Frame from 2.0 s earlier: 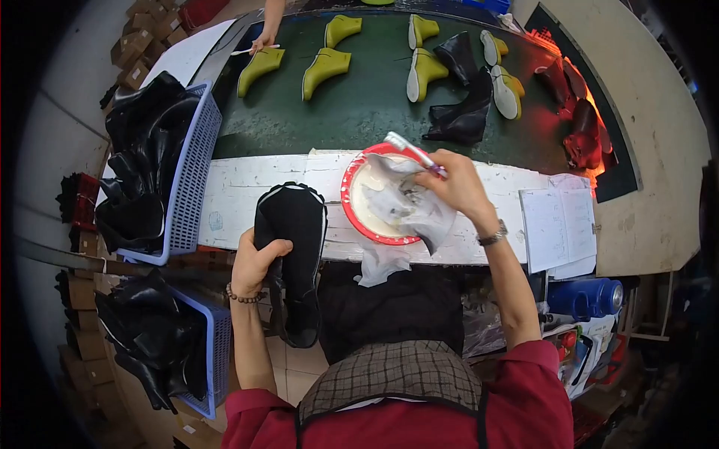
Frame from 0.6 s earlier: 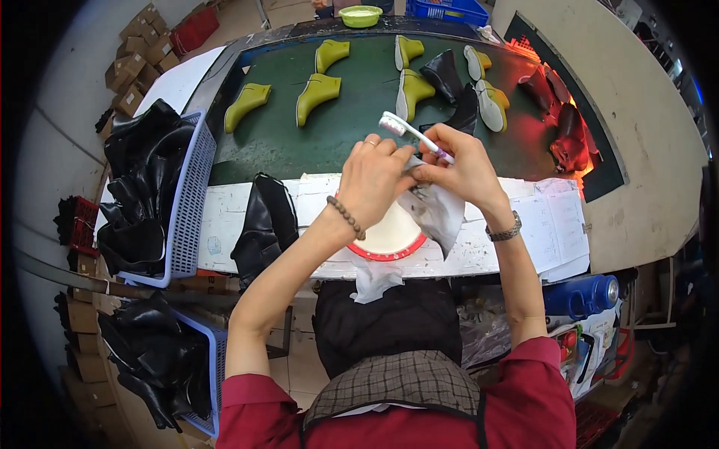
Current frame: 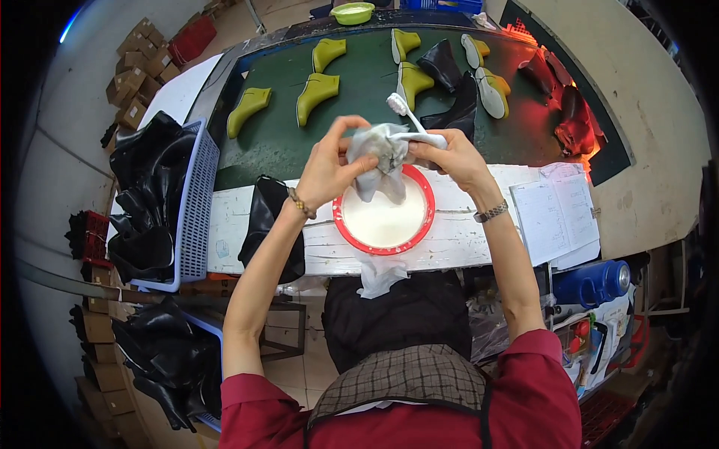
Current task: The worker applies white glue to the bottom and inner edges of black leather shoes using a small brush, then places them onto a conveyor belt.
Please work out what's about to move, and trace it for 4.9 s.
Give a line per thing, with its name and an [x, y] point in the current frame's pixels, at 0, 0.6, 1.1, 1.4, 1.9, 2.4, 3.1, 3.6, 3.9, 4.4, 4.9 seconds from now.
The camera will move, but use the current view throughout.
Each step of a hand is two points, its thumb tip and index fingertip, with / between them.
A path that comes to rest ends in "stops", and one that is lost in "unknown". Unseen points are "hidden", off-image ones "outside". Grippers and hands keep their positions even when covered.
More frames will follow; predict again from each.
white and purple toothbrush: [413, 120] [450, 147] [410, 196] [405, 195] [384, 191] [449, 207] [458, 213] [458, 213] [458, 213] [458, 213] [445, 203]
stained white cloth: [382, 157] [356, 154] [354, 168] [370, 175] [363, 162] [335, 150] [416, 135] [527, 342] hidden hidden hidden
clear plastic bag: [490, 326] [490, 326] [490, 326] [490, 326] [490, 326] [490, 326] [507, 325] [505, 347] [516, 335] [491, 326] [491, 326]
left hand: [378, 164]/[377, 137] [341, 169]/[340, 163] [340, 185]/[340, 181] [346, 196]/[350, 174] [360, 171]/[356, 162] [317, 163]/[304, 159] [394, 145]/[389, 141] [524, 345]/[532, 341] [502, 344]/[524, 330] [394, 285]/[400, 262] [273, 229]/[247, 197]
right hand: [409, 149]/[405, 146] [455, 172]/[456, 164] [420, 203]/[415, 210] [416, 203]/[408, 209] [388, 203]/[391, 201] [460, 220]/[458, 207] [510, 345]/[514, 351] [524, 359]/[525, 356] [528, 365]/[530, 362] [498, 245]/[503, 219] [459, 214]/[459, 205]

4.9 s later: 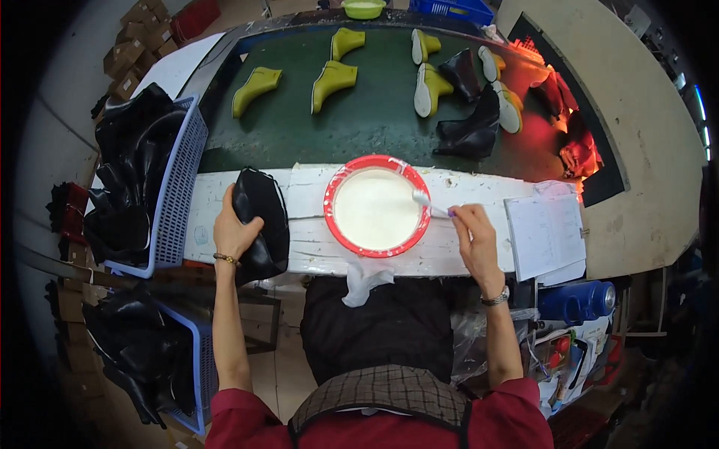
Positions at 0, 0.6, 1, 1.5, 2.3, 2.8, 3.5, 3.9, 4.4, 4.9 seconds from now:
white and purple toothbrush: [439, 209] [422, 209] [400, 198] [400, 201] [430, 211] [409, 192] [387, 232] [418, 208] [404, 198] [370, 194]
black leather boot upper: [263, 222] [312, 256] [323, 260] [282, 194] [280, 192] [326, 187] [325, 145] [291, 192] [300, 224] [347, 248]
left hand: [255, 220]/[231, 183] [293, 243]/[293, 231] [308, 241]/[310, 231] [264, 185]/[259, 174] [260, 239]/[252, 194] [308, 250]/[259, 210] [304, 197]/[266, 170] [237, 226]/[234, 196] [248, 252]/[241, 224] [292, 272]/[307, 234]
right hand: [452, 221]/[453, 213] [438, 214]/[438, 208] [411, 203]/[413, 190] [413, 205]/[413, 195] [441, 217]/[445, 213] [419, 201]/[421, 193] [406, 238]/[404, 228] [432, 208]/[437, 204] [418, 198]/[420, 189] [390, 191]/[389, 180]

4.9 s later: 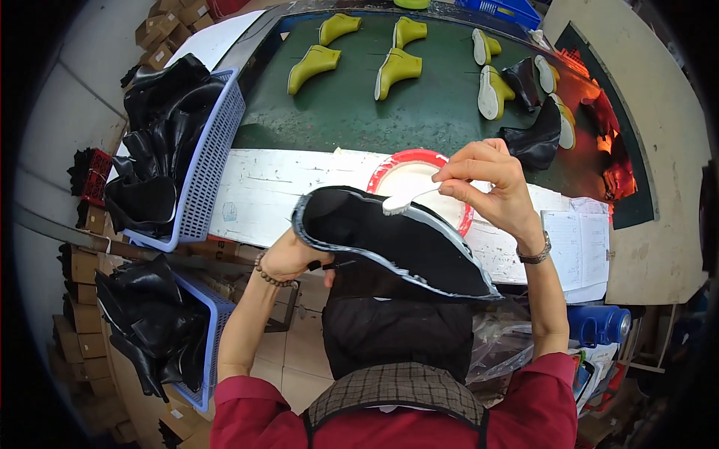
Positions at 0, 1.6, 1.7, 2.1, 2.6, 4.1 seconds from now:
white and purple toothbrush: [422, 193] [487, 172] [492, 174] [503, 170] [499, 170] [425, 188]
black leather boot upper: [391, 245] [415, 54] [426, 58] [461, 62] stops
black leather boot upper: hidden [71, 242] [71, 242] [71, 242] [105, 221] [400, 297]
left hand: [328, 263]/[347, 225] [450, 82]/[442, 81] [436, 84]/[427, 84] [257, 107]/[264, 83] [124, 201]/[119, 193] [381, 317]/[378, 251]
right hand: [443, 192]/[444, 181] [506, 194]/[501, 198] [499, 191]/[493, 195] [504, 184]/[499, 188] [498, 181]/[494, 184] [414, 223]/[432, 220]

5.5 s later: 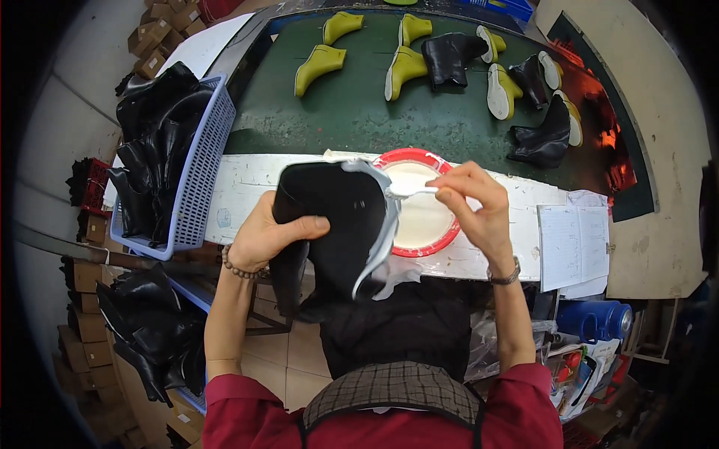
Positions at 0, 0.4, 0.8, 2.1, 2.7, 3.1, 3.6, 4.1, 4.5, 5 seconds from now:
white and purple toothbrush: [427, 190] [440, 171] [453, 209] [427, 205] [409, 227] [445, 186] [427, 183] [402, 180] [399, 183] [406, 192]
black leather boot upper: [331, 236] [306, 212] [310, 191] [357, 177] [352, 152] [322, 219] [329, 241] [323, 249] [337, 255] [347, 257]
left hand: [323, 218]/[326, 205] [314, 206]/[310, 182] [315, 245]/[291, 178] [345, 230]/[315, 180] [325, 199]/[307, 157] [263, 272]/[285, 237] [259, 284]/[282, 227] [263, 290]/[290, 254] [266, 293]/[295, 263] [278, 297]/[306, 274]
right hand: [434, 196]/[431, 187] [454, 180]/[454, 174] [464, 213]/[467, 207] [441, 213]/[445, 200] [430, 230]/[432, 224] [453, 191]/[456, 181] [435, 188]/[432, 177] [419, 184]/[421, 173] [414, 186]/[414, 175] [421, 193]/[421, 182]

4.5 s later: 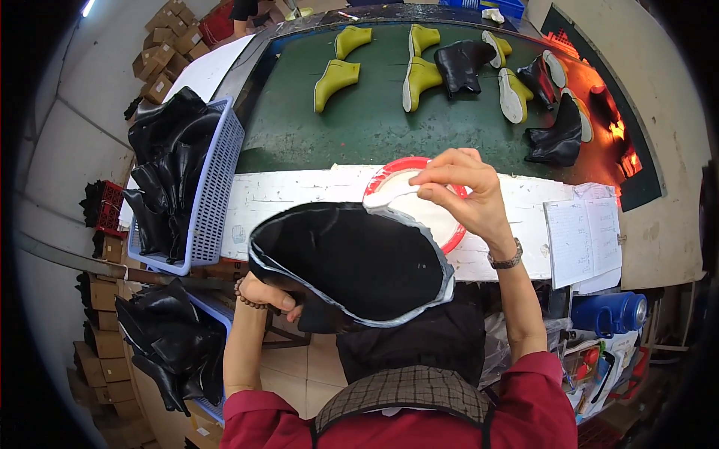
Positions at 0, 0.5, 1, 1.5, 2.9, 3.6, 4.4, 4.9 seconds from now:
white and purple toothbrush: [404, 192] [411, 200] [353, 206] [536, 184] [534, 199] [398, 140] [399, 285] [444, 202]
black leather boot upper: [349, 265] [360, 266] [396, 281] [442, 105] [479, 130] stops
black leather boot upper: hidden hidden hidden [167, 105] [170, 101] [368, 281] [388, 360] [405, 316]
left hand: [283, 304]/[310, 274] [295, 307]/[321, 284] [331, 305]/[356, 297] [427, 128]/[427, 90] [172, 118]/[169, 114] [352, 312]/[365, 277] [413, 351]/[439, 326] [394, 342]/[397, 310]
right hand: [419, 194]/[419, 184] [426, 201]/[425, 190] [384, 192]/[378, 178] [515, 189]/[511, 193] [523, 207]/[525, 221] [383, 224]/[371, 158] [403, 350]/[377, 294] [444, 238]/[451, 223]

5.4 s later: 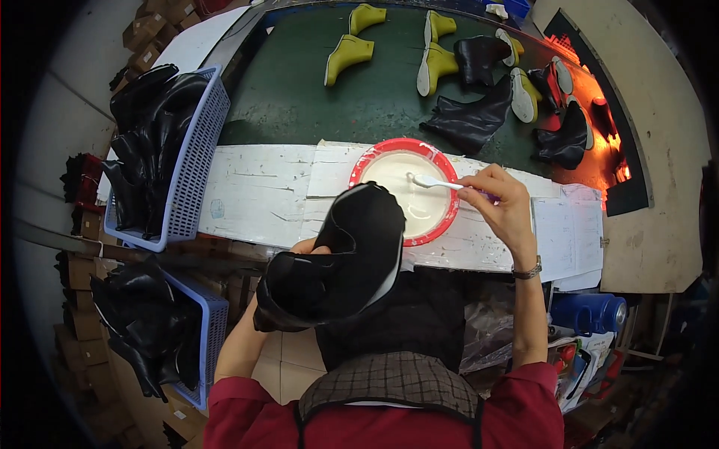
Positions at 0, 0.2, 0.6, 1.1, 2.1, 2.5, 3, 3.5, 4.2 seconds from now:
white and purple toothbrush: [447, 185] [431, 190] [428, 206] [426, 191] [440, 199] [425, 180] [393, 176] [340, 177] [445, 131]
black leather boot upper: [337, 260] [351, 269] [342, 216] [349, 166] [298, 185] [305, 210] [344, 247] [364, 268] [302, 207]
left hand: [327, 244]/[343, 246] [339, 250]/[356, 251] [319, 201]/[333, 195] [319, 170]/[316, 143] [286, 151]/[285, 114] [292, 186]/[300, 160] [325, 193]/[328, 188] [362, 279]/[362, 239] [307, 209]/[345, 198]
right hand: [460, 197]/[462, 185] [451, 193]/[450, 181] [440, 212]/[440, 200] [436, 201]/[436, 188] [450, 199]/[454, 193] [441, 186]/[442, 176] [414, 176]/[411, 168] [363, 171]/[360, 162] [456, 142]/[452, 130]

